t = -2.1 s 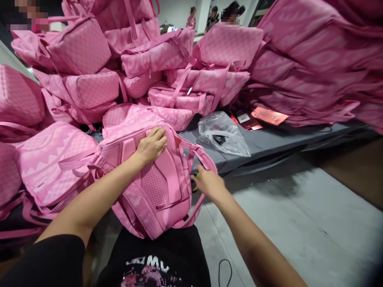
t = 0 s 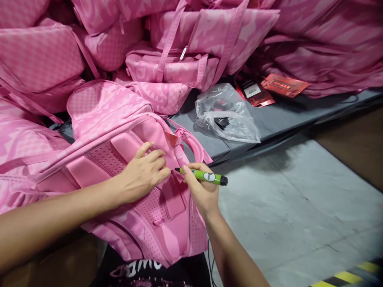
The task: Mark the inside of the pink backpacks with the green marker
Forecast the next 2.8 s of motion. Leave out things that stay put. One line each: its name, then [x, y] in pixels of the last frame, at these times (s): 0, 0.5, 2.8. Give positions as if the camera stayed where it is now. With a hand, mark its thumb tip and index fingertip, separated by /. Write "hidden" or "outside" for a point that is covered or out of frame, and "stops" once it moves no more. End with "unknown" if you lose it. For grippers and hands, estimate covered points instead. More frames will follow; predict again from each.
pink backpack: [132, 187] [131, 186] [134, 233]
green marker: [202, 175] [201, 175] [183, 202]
left hand: [166, 169]/[163, 171] [166, 169]/[161, 171] [150, 221]/[135, 209]
right hand: [184, 165]/[185, 170] [181, 165]/[183, 171] [156, 188]/[155, 169]

